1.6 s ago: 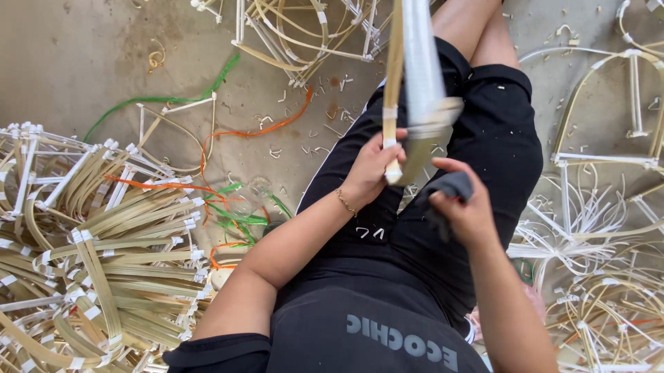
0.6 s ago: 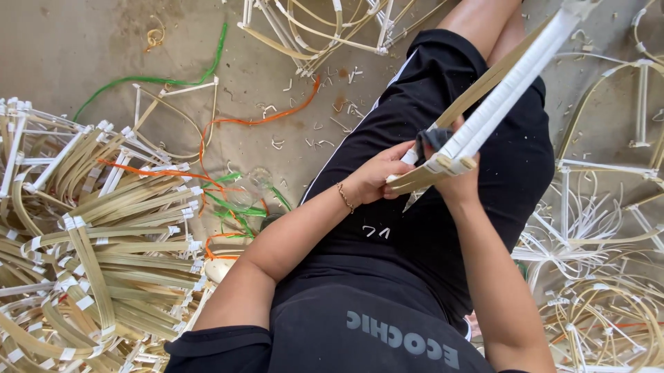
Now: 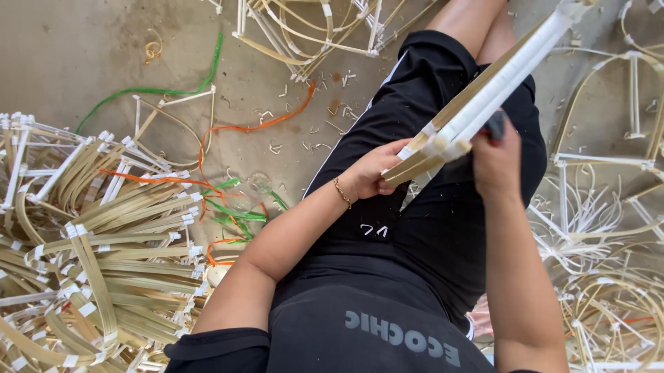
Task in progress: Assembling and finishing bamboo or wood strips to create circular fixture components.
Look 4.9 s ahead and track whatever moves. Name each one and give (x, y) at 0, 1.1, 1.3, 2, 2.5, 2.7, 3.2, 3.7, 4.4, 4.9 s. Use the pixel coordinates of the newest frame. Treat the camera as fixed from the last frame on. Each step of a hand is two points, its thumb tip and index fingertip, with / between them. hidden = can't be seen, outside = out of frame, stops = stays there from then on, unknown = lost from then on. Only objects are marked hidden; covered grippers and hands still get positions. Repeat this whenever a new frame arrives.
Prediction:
D-shaped bamboo frame with white crossbar: (475, 112) (465, 123) (466, 131) (472, 130) (474, 196) (467, 199) (464, 199) (419, 189) (389, 196) (382, 236)
dark gray cloth: (494, 124) (488, 89) (440, 125) (522, 268) (527, 295) stops
red-handled pruning shears: hidden hidden hidden (503, 207) (503, 207) (503, 207) (503, 207) (503, 207) (503, 207) (587, 246)
left hand: (408, 164)/(425, 141) (404, 168)/(420, 157) (407, 167)/(420, 162) (410, 154)/(420, 137) (433, 159)/(433, 127) (438, 134)/(444, 104) (419, 124)/(431, 107) (426, 98)/(437, 91) (450, 161)/(455, 156) (454, 174)/(456, 186)
right hand: (461, 128)/(473, 99) (471, 97)/(490, 78) (435, 127)/(457, 103) (519, 266)/(552, 253) (526, 217)/(527, 197) (506, 223)/(509, 203) (490, 244)/(505, 223) (535, 245)/(557, 239) (475, 221)/(501, 215) (539, 262)/(540, 242)

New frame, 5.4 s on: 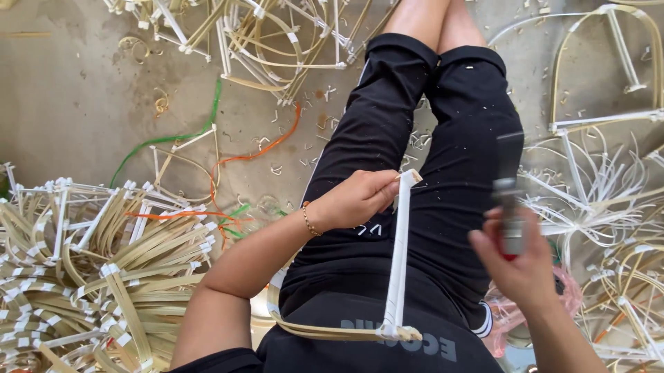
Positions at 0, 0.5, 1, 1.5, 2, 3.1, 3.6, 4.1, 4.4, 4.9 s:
D-shaped bamboo frame with white crossbar: (348, 269) (343, 273) (344, 270) (338, 271) (343, 271) (353, 225) (337, 218) (331, 217) stops
red-handled pruning shears: (508, 205) (447, 232) (432, 223) (451, 224) (449, 224) (554, 175) (524, 203) (459, 187) stops
left hand: (402, 184)/(397, 195) (403, 191)/(402, 204) (402, 191)/(400, 204) (403, 194)/(403, 212) (405, 199)/(406, 214) (394, 157)/(410, 143) (375, 174)/(398, 162) (390, 189)/(399, 180) (395, 190)/(398, 185) (402, 193)/(400, 185)
right hand: (469, 238)/(486, 215) (451, 254)/(455, 229) (449, 250)/(458, 218) (457, 268)/(458, 203) (451, 256)/(456, 211) (532, 208)/(532, 195) (515, 209)/(520, 217) (409, 194)/(407, 174) (400, 198)/(408, 196) (434, 168)/(446, 162)

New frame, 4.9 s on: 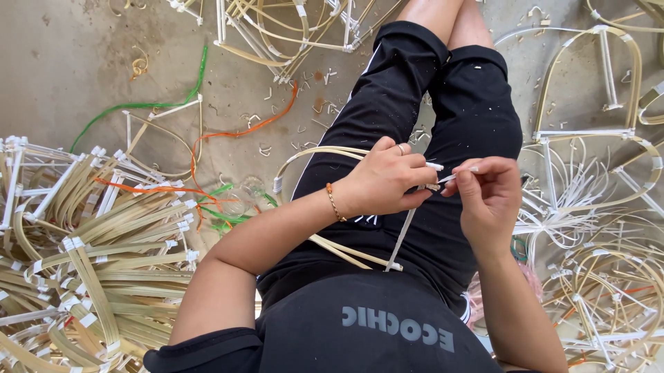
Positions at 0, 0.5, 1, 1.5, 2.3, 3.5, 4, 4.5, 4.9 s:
right hand: (464, 174)/(478, 169) (450, 208)/(450, 192) (438, 210)/(434, 200) (444, 181)/(443, 176) (423, 194)/(423, 185) (419, 192)/(444, 176) (434, 184)/(428, 177) (444, 177)/(442, 169) (438, 194)/(435, 179)

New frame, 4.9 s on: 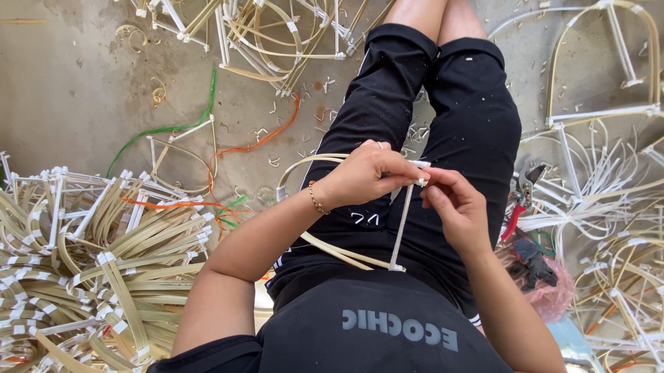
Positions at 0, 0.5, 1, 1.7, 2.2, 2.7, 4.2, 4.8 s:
D-shaped bamboo frame with white crossbar: (348, 211) (345, 216) (369, 207) (367, 211) (350, 209) (371, 220) (359, 187) (397, 237)
dark gray cloth: (533, 265) (533, 265) (533, 265) (498, 272) stops
green-handled scissors: (539, 240) (539, 240) (539, 240) (539, 240) (528, 238) (552, 249) (530, 226) (565, 241)
left hand: (415, 185)/(423, 179) (412, 192)/(418, 190) (403, 177)/(416, 168) (380, 140)/(391, 132) (389, 135)/(403, 132) (444, 162)/(455, 160) (424, 133)/(439, 128) (441, 161)/(455, 162)
right hand: (430, 186)/(425, 171) (419, 188)/(426, 191) (486, 196)/(494, 193) (501, 259)/(503, 265) (525, 243)/(527, 235) (520, 241)/(518, 217) (517, 199)/(536, 186) (456, 159)/(471, 138)

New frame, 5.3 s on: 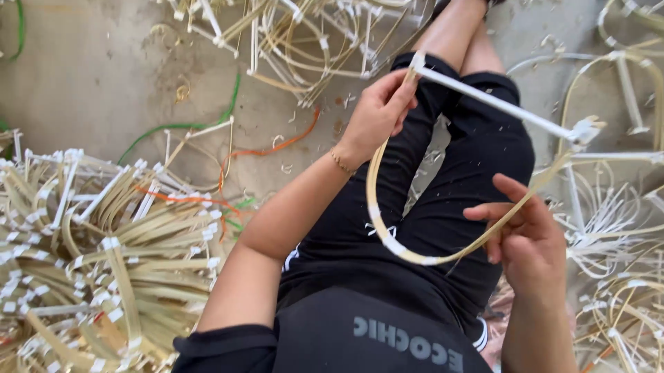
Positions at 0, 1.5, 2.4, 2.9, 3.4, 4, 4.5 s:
D-shaped bamboo frame with white crossbar: (462, 166) (522, 186) (489, 156) hidden hidden hidden hidden
D-shaped bamboo frame with white crossbar: (617, 104) (617, 104) (617, 104) (617, 104) (617, 104) (621, 103) (480, 154)
left hand: (413, 85)/(425, 80) (406, 176)/(427, 147) (373, 159)/(385, 135) (389, 153)/(384, 113) (403, 138)/(403, 103) (406, 139)/(405, 104) (398, 142)/(415, 116)
right hand: (501, 222)/(498, 179) (513, 196)/(523, 176) (594, 220)/(580, 191) (521, 184)/(521, 174) (513, 198)/(522, 192) (580, 151)/(583, 148) (564, 257)/(642, 211)

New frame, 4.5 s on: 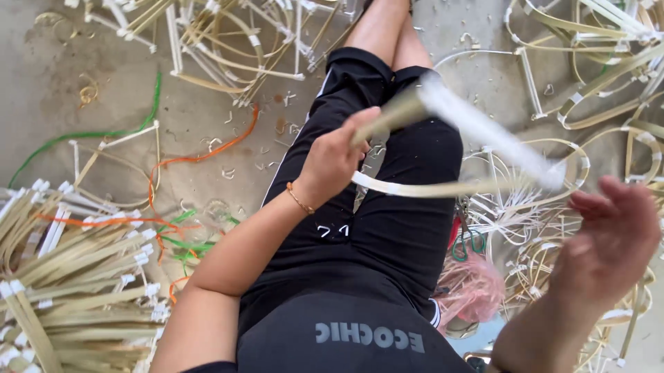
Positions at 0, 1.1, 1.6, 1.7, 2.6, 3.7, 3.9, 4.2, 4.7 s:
D-shaped bamboo frame with white crossbar: (451, 145) (377, 200) (368, 204) (363, 196) (345, 209) (346, 274) (350, 279) (349, 279) (346, 274)
red-handled pruning shears: (458, 223) (458, 223) (458, 223) (474, 209) (506, 222) (440, 236) (436, 237) (430, 235) (428, 218)
left hand: (370, 137)/(384, 111) (347, 128)/(358, 109) (377, 141)/(384, 114) (378, 139)/(386, 117) (386, 158)/(400, 137) (396, 195)/(415, 177) (401, 204)/(416, 189) (398, 209)/(411, 190) (395, 207)/(409, 195)
right hand: (538, 237)/(598, 187) (376, 277)/(377, 260) (492, 224)/(504, 221) (477, 230)/(488, 229) (502, 260)/(536, 231) (437, 285)/(443, 225) (438, 280)/(449, 220) (441, 278)/(450, 222) (437, 248)/(439, 224)

